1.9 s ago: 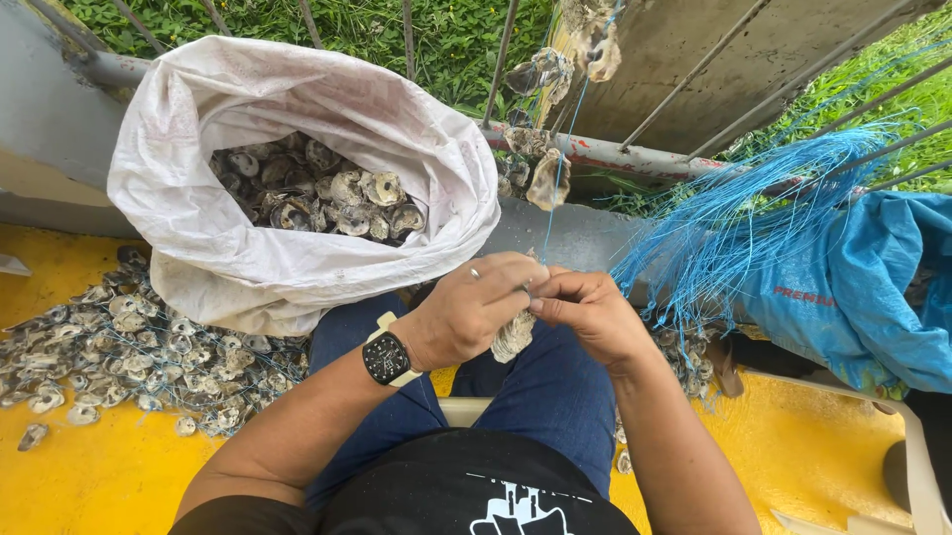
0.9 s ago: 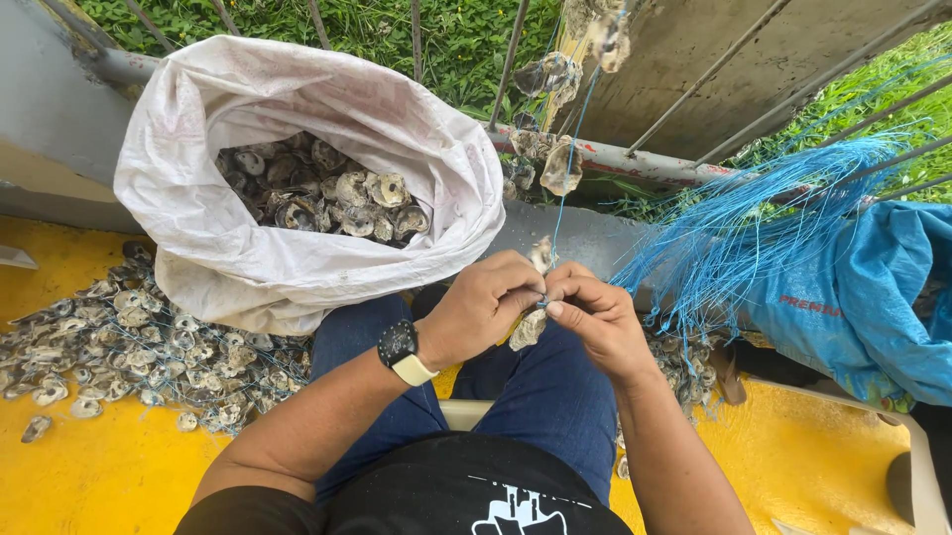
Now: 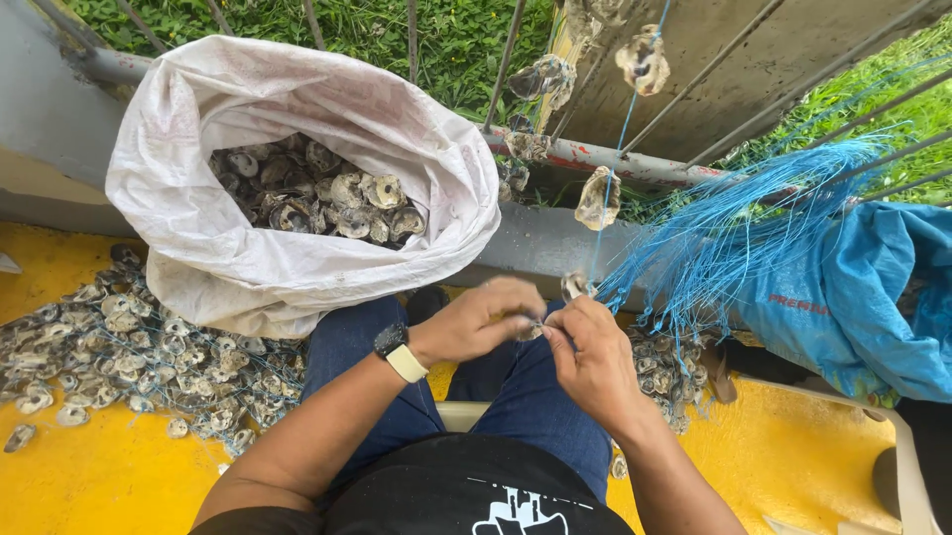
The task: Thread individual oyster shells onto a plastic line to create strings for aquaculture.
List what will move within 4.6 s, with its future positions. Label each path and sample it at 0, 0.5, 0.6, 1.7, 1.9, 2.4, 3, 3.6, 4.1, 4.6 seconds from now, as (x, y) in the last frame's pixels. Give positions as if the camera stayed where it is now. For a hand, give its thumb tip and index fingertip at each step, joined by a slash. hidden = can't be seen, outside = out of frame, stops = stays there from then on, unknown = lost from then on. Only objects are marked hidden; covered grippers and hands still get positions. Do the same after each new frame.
bunch of strung oyster shells: (598, 126) (572, 116) (563, 116) outside outside outside (626, 10) outside outside (622, 12)
left hand: (522, 321)/(528, 309) (499, 351)/(489, 353) (497, 347)/(488, 347) outside outside outside outside outside outside outside
right hand: (548, 329)/(553, 323) (506, 346)/(504, 338) (498, 350)/(492, 335) outside outside outside outside outside outside outside

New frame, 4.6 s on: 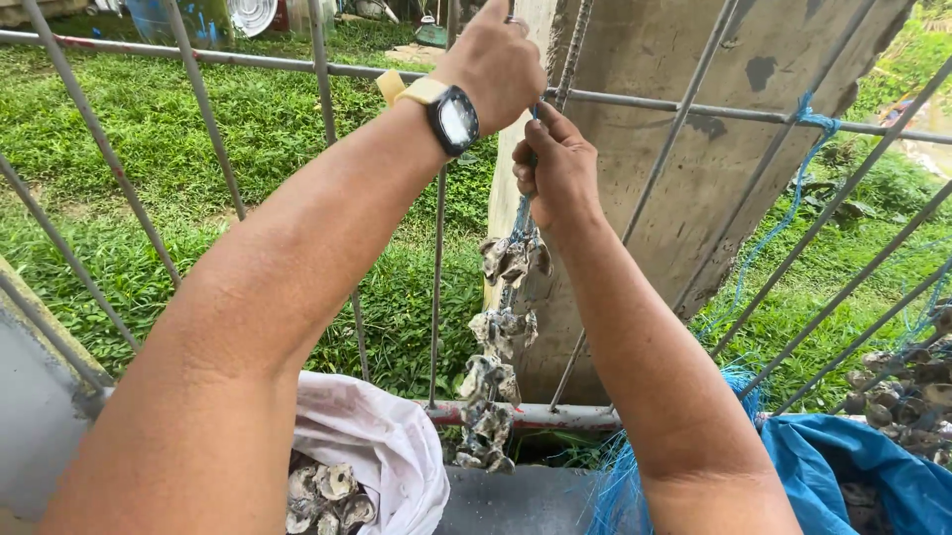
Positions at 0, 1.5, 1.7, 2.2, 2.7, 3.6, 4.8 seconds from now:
left hand: (520, 82)/(506, 83) (513, 82)/(521, 87) (528, 75)/(531, 95) (513, 79)/(520, 83) (555, 115)/(545, 98) (484, 156)/(499, 162) unknown
right hand: (532, 124)/(536, 102) (532, 137)/(534, 104) (523, 131)/(524, 96) (522, 138)/(532, 103) (510, 170)/(503, 155) (526, 173)/(519, 166) unknown

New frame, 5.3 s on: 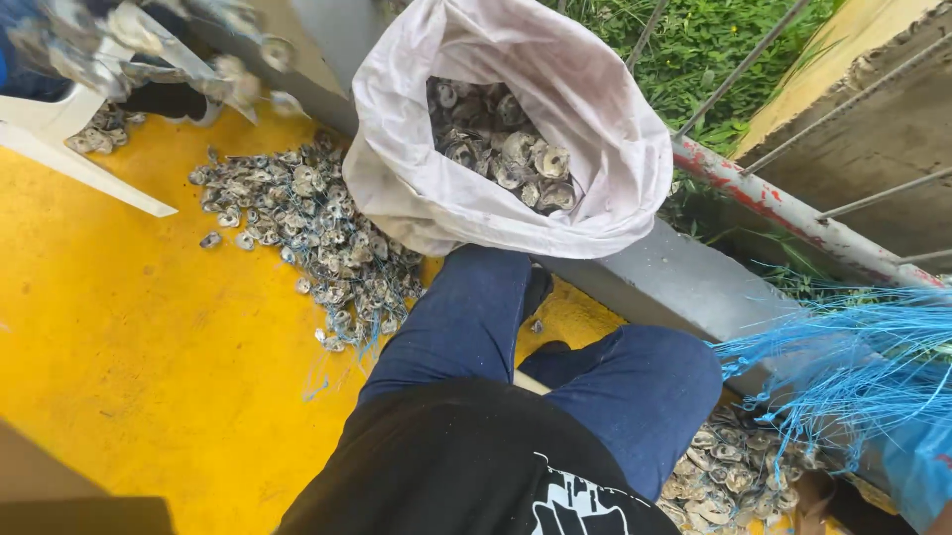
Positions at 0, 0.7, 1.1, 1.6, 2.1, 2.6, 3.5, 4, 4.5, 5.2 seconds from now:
white sack of oyster shells: (506, 134) (506, 134) (506, 134) (506, 134) (506, 134) (506, 134) (525, 75) (502, 163) (490, 142) (491, 137)

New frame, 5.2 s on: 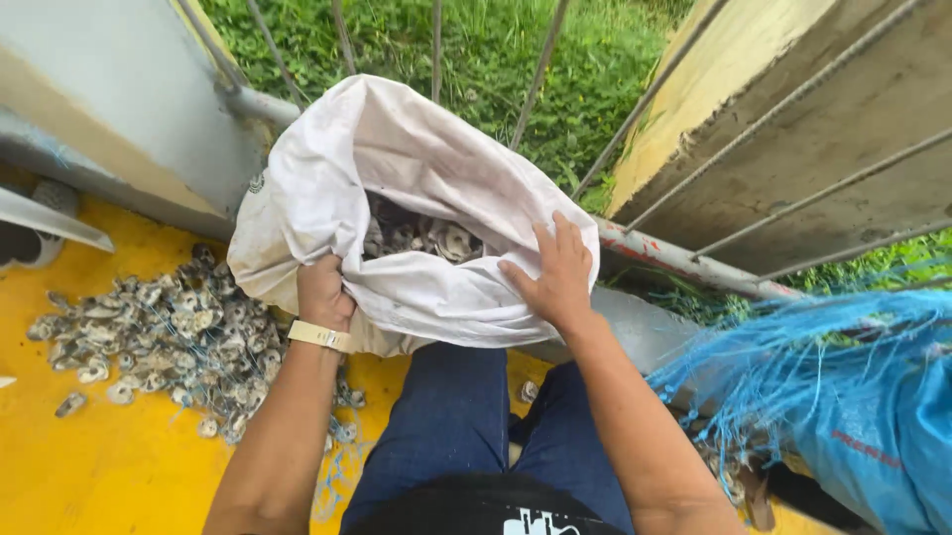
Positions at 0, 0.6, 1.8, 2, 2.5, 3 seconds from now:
white sack of oyster shells: (409, 226) (431, 242) stops
length of blue plastic line strands: hidden hidden hidden hidden (693, 318) (621, 342)
left hand: (346, 249)/(343, 229) (351, 287)/(301, 264) (502, 350)/(510, 328) (514, 362)/(523, 341) (654, 340)/(661, 290) (594, 344)/(594, 342)
right hand: (506, 269)/(540, 223) (534, 310)/(558, 271) (683, 386)/(716, 388) (676, 380)/(703, 378) (707, 309)/(697, 309) (628, 359)/(625, 339)

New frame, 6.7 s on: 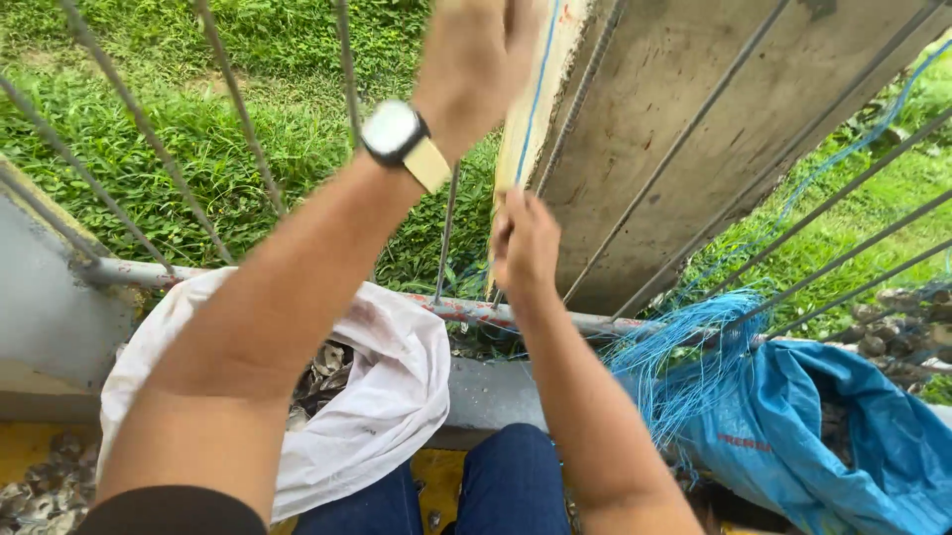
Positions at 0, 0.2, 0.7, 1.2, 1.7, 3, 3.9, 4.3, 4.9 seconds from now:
length of blue plastic line strands: (530, 134) (530, 204) (474, 353) (500, 356) (541, 358) (533, 294) (599, 301) (548, 288) (526, 285)
left hand: outside/(519, 29) (561, 105)/(574, 117) (495, 286)/(506, 295) (473, 449)/(477, 447) (471, 508)/(478, 487) (570, 41)/(569, 69) (435, 275)/(437, 288) (240, 427)/(252, 428) (347, 494)/(348, 488)
right hand: (516, 190)/(503, 196) (501, 298)/(492, 308) (467, 480)/(456, 483) (488, 388)/(483, 375) (531, 385)/(522, 379) (511, 388)/(506, 386) (605, 438)/(599, 431) outside (484, 479)/(487, 470)

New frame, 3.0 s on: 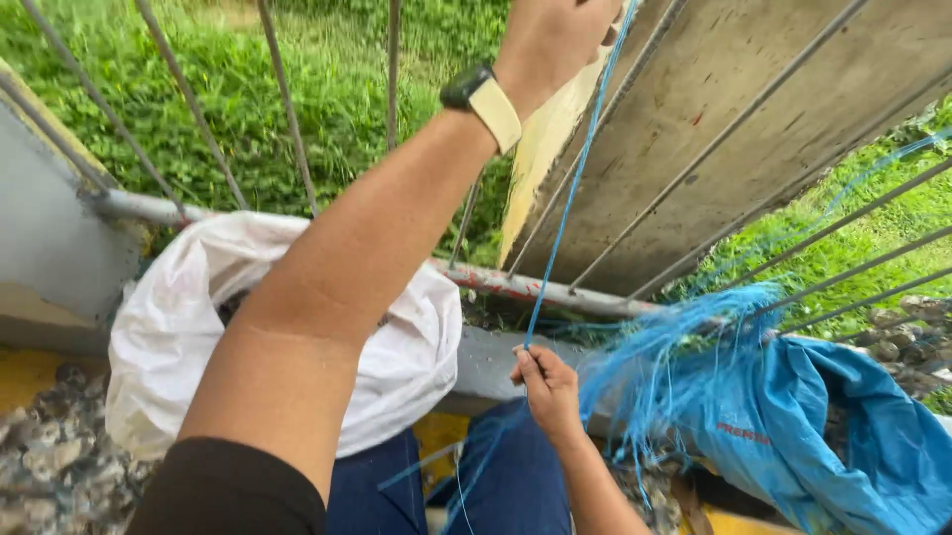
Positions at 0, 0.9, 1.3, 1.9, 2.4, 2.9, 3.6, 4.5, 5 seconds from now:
length of blue plastic line strands: (553, 260) (619, 273) (568, 256) (547, 251) (549, 235) (553, 245) (545, 265) (565, 248) (580, 215)
single oyster shell: hidden hidden hidden hidden hidden (307, 342) (394, 415) (430, 412) (476, 329)
left hand: outside/(615, 18) (457, 231)/(458, 245) (252, 374)/(263, 376) (355, 444)/(356, 440) (244, 341)/(244, 332) (294, 348)/(299, 337) (393, 403)/(407, 393) (449, 417)/(451, 410) (466, 340)/(483, 325)
right hand: (522, 355)/(516, 354) (609, 412)/(604, 405) (631, 534)/(655, 512) (490, 441)/(493, 433) (473, 428)/(468, 415) (464, 434)/(459, 425) (455, 423)/(452, 412) (445, 416)/(450, 391) (601, 482)/(596, 476)

